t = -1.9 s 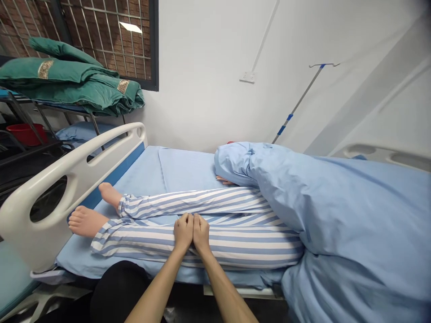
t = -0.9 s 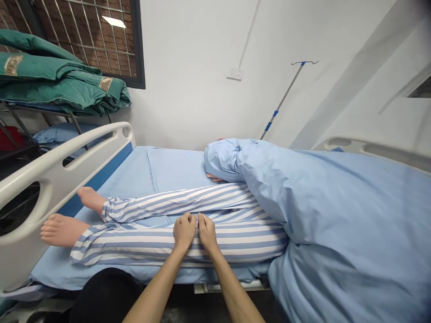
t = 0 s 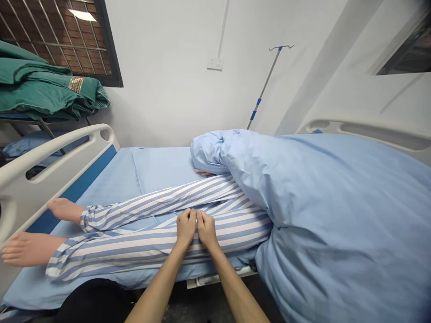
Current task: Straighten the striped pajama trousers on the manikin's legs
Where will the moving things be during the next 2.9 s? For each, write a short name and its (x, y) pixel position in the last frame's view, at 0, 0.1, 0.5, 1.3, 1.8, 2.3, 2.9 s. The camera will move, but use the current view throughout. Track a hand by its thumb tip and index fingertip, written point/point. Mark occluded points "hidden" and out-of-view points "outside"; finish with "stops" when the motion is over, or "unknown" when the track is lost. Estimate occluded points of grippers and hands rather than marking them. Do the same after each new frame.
left hand: (194, 209)/(194, 221) (200, 208)/(200, 219) (203, 213)/(205, 223) (217, 210)/(219, 214) (229, 201)/(233, 213) (238, 204)/(242, 213) (243, 209)/(245, 219)
right hand: (198, 212)/(197, 222) (205, 210)/(204, 220) (206, 210)/(207, 220) (220, 209)/(221, 218) (239, 205)/(239, 217) (244, 206)/(240, 215) (251, 207)/(250, 217)

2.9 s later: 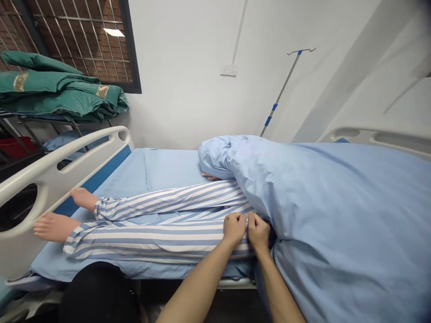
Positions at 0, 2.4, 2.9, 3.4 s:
manikin leg in striped pajamas: (174, 199) (174, 199) (166, 191) (157, 179)
right hand: (251, 215)/(251, 225) (92, 220)/(94, 203) unknown

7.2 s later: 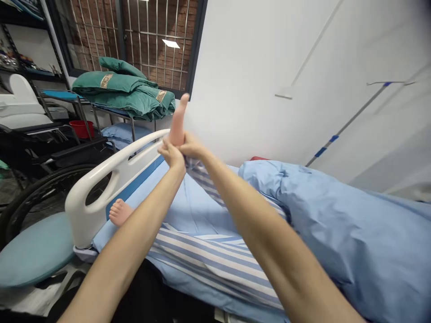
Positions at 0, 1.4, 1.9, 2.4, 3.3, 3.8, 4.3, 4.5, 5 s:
manikin leg in striped pajamas: (212, 188) (203, 206) (202, 205) (206, 211) stops
manikin leg in striped pajamas: (205, 258) (205, 258) (205, 258) (205, 258) (213, 238) (246, 203) (218, 245) (200, 245) (201, 246)
right hand: (170, 150)/(173, 137) (152, 196)/(154, 192) (149, 183)/(151, 178) (154, 200)/(154, 195) (139, 218)/(147, 199) (207, 138)/(201, 126) (130, 213)/(138, 191) (133, 231)/(140, 216) (132, 225)/(140, 211)

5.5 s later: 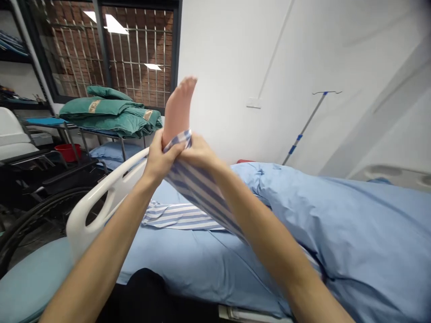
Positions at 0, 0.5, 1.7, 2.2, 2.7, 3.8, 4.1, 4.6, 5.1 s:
manikin leg in striped pajamas: (217, 205) (223, 224) (206, 233) (256, 193) (223, 226) (188, 256) (190, 255) stops
left hand: (185, 144)/(175, 131) (161, 169)/(154, 161) (145, 201)/(142, 194) (224, 101)/(214, 96) (151, 179)/(146, 170) (134, 238)/(135, 234) (134, 238)/(135, 235) (134, 239)/(135, 235) (129, 245)/(130, 244)
right hand: (176, 150)/(173, 145) (151, 179)/(156, 166) (136, 210)/(145, 196) (229, 104)/(212, 118) unknown

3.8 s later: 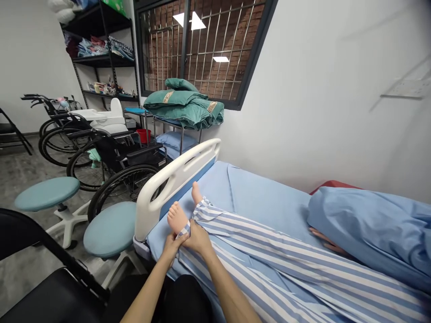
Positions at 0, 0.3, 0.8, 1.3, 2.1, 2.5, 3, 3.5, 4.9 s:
manikin leg in striped pajamas: (263, 240) (263, 240) (263, 240) (263, 240) (263, 240) (263, 240) (266, 242) (271, 247) (288, 221)
manikin leg in striped pajamas: (242, 287) (245, 289) (244, 287) (244, 284) (258, 295) stops
left hand: (186, 234)/(186, 228) (186, 234)/(186, 229) (186, 234)/(187, 229) (181, 239)/(180, 235) (205, 236)/(207, 235) (225, 217)/(233, 205) (212, 214)/(215, 206) (216, 216)/(220, 208) (230, 215)/(231, 206)
right hand: (182, 239)/(188, 227) (183, 240)/(188, 228) (182, 240)/(188, 227) (182, 241)/(190, 228) (270, 262)/(272, 268) (271, 266)/(266, 269) (268, 264)/(261, 265) (268, 265)/(261, 265) (285, 235)/(278, 233)

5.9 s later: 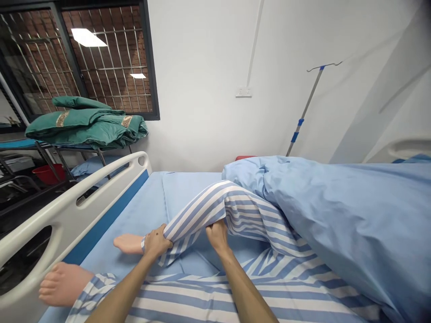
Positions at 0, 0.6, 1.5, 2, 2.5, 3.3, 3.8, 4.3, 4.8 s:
manikin leg in striped pajamas: (217, 200) (203, 223) (230, 192) (225, 193) (205, 216) (214, 205) (226, 194) (226, 195) (209, 213)
left hand: (167, 243)/(166, 233) (133, 223)/(137, 217) (185, 234)/(180, 226) (175, 234)/(173, 225) (134, 229)/(139, 220) (142, 223)/(145, 211) (176, 234)/(174, 224) (178, 237)/(176, 227) (144, 243)/(148, 229)

